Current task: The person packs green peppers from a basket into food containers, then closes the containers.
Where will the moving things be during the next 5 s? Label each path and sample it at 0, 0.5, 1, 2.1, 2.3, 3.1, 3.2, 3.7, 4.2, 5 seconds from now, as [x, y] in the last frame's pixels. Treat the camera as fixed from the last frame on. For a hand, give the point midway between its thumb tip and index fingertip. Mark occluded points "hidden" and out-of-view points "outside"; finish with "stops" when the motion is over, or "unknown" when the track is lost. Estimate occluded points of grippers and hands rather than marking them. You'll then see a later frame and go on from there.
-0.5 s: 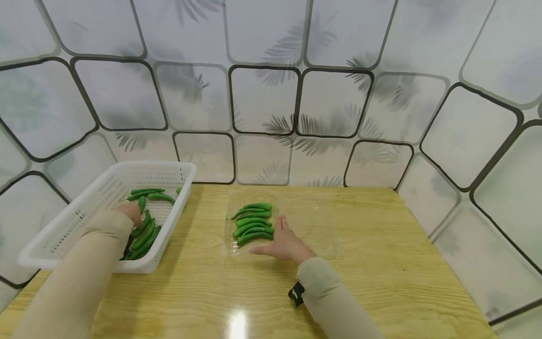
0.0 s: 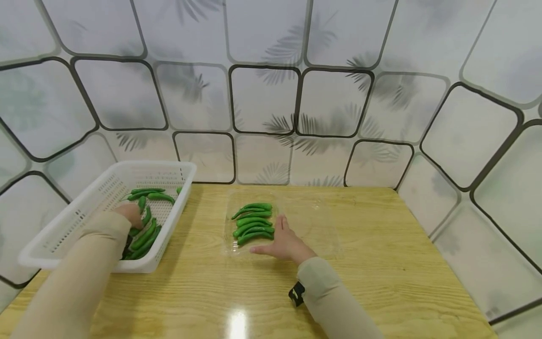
green pepper: [148, 211] [154, 198] [158, 187] [232, 197] [245, 207] [261, 237] [261, 237] [261, 239] [261, 239] [257, 244]

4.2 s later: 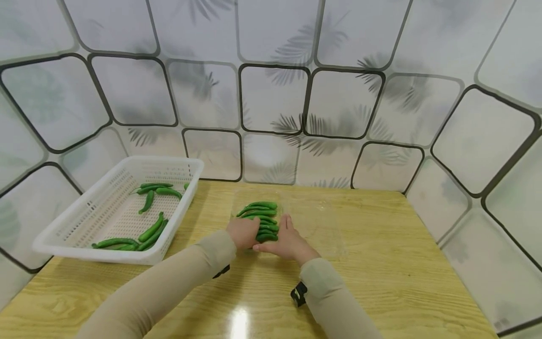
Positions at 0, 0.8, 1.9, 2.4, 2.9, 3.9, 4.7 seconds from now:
green pepper: [152, 229] [152, 229] [152, 229] [152, 229] [152, 229] [155, 235] [152, 209]
left hand: [259, 233] [242, 210] [161, 207] unknown

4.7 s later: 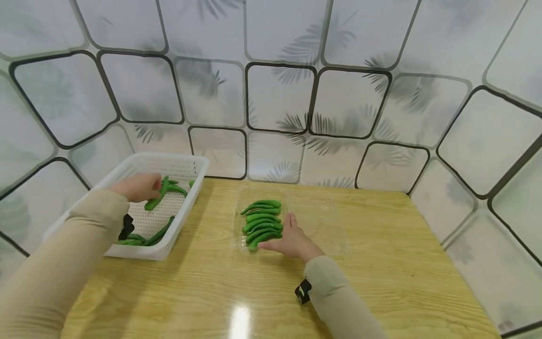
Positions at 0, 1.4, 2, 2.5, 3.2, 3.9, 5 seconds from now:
green pepper: [159, 195] [231, 200] [258, 216] [271, 225] [262, 238] [256, 243] [253, 245]
left hand: [160, 194] [227, 202] [255, 218] [266, 229] [267, 240] [260, 239] [223, 192]

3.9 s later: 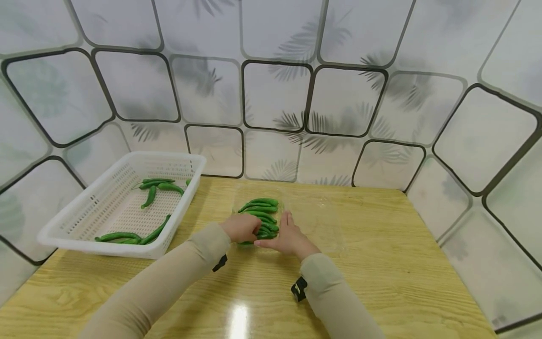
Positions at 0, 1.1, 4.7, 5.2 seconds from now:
left hand: [256, 237] [219, 190] unknown

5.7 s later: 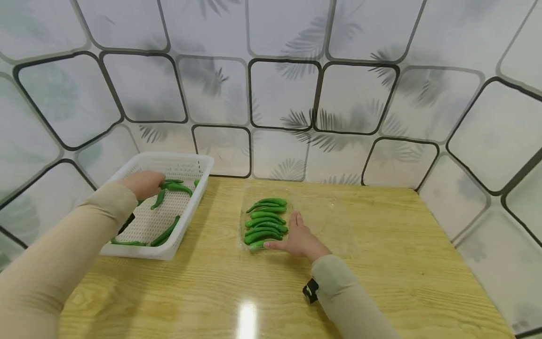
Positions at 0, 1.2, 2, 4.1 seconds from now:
green pepper: hidden [270, 188] [274, 202] [266, 201]

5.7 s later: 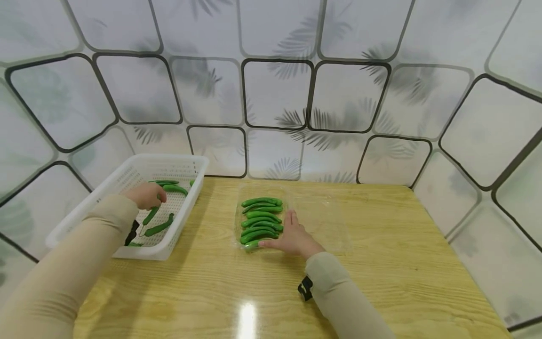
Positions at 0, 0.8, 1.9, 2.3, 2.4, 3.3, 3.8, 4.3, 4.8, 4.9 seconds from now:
pair of green peppers: [156, 221] [157, 190] [209, 169] [237, 176] [244, 177] [270, 190] [272, 194] [273, 203] [265, 205] [265, 205]
left hand: [164, 201] [165, 174] [215, 157] [244, 164] [251, 166] [274, 185] [273, 191] [271, 196] [263, 190] [260, 188]

